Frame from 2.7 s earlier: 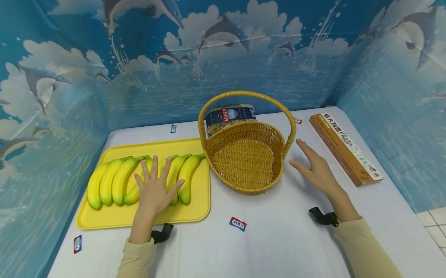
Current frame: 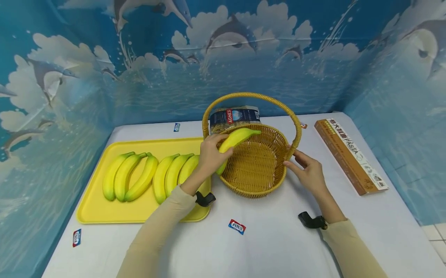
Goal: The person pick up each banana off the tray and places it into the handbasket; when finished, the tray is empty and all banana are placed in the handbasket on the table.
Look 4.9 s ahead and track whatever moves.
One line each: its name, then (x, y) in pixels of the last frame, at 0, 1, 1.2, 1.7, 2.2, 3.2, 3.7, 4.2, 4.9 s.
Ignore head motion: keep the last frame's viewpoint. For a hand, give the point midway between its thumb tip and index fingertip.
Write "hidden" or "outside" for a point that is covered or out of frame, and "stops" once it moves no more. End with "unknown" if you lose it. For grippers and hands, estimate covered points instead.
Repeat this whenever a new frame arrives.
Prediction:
yellow banana: (110, 175) (110, 175) (110, 175) (110, 175) (113, 171) (109, 162) (189, 163) (242, 147) (245, 154)
left hand: (237, 142) (244, 138) (241, 145) (136, 150) (112, 159) (112, 163) (193, 162) (252, 143) (253, 150)

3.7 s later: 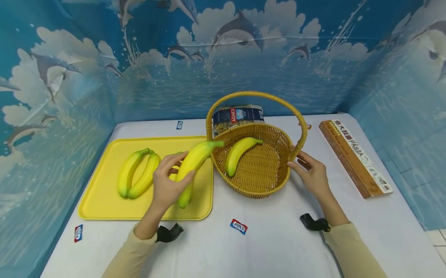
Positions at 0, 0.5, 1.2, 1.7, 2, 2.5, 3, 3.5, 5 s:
yellow banana: (192, 162) (247, 147) (249, 153) (249, 158) stops
yellow banana: (126, 171) (126, 171) (126, 171) (126, 171) (126, 171) (126, 171) (126, 171) (129, 167) (211, 154)
left hand: (197, 161) (256, 143) (257, 150) (257, 151) (260, 149) (178, 148) (125, 155) (133, 165) (218, 152)

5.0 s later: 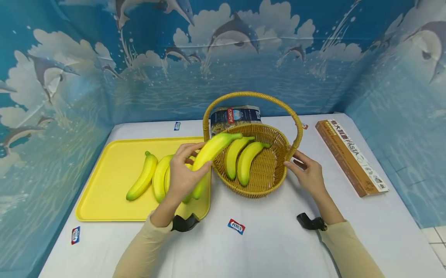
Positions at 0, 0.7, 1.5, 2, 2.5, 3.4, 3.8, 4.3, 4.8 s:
yellow banana: (207, 154) (257, 151) (258, 160) (254, 160) stops
yellow banana: (145, 178) (145, 178) (145, 178) (145, 178) (145, 178) (145, 174) (145, 173) (157, 160) (225, 162)
left hand: (215, 152) (267, 149) (266, 153) (271, 155) (189, 152) (149, 169) (151, 171) (164, 163) (230, 168)

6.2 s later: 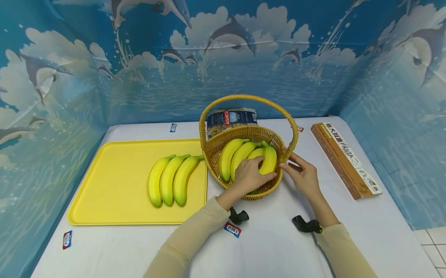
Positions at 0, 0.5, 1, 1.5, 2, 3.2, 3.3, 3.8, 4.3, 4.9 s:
yellow banana: (269, 163) (267, 167) (265, 171) stops
yellow banana: (155, 179) (155, 179) (155, 179) (155, 179) (155, 179) (188, 163) (203, 161) (227, 140) stops
left hand: (276, 165) (274, 163) (224, 157) (157, 157) (162, 165) (198, 159) (212, 155) (236, 137) stops

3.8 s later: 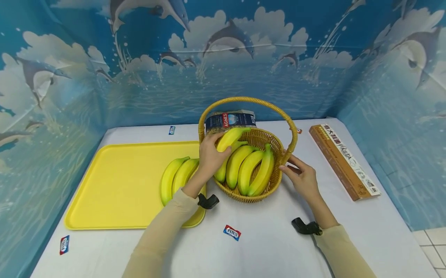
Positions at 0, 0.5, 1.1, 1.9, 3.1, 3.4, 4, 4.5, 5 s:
yellow banana: (226, 142) (227, 141) (226, 144) (223, 153) stops
yellow banana: (167, 180) (167, 180) (167, 180) (167, 180) (168, 178) (168, 178) (165, 168) (214, 161) (234, 146)
left hand: (235, 139) (234, 141) (235, 142) (169, 158) (176, 173) (176, 173) (173, 165) (223, 157) (241, 146)

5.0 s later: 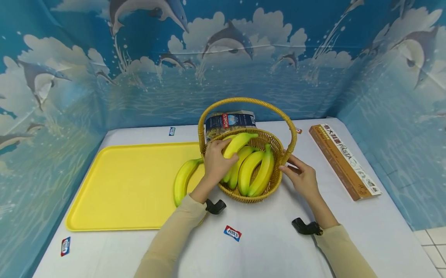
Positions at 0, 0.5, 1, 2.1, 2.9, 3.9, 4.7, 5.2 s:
yellow banana: (233, 147) (235, 148) (235, 153) (232, 158) stops
yellow banana: (181, 181) (181, 181) (181, 181) (181, 181) (182, 180) (169, 167) (234, 159) (249, 158)
left hand: (240, 146) (242, 149) (244, 153) (168, 159) (188, 172) (177, 164) (243, 155) (258, 153)

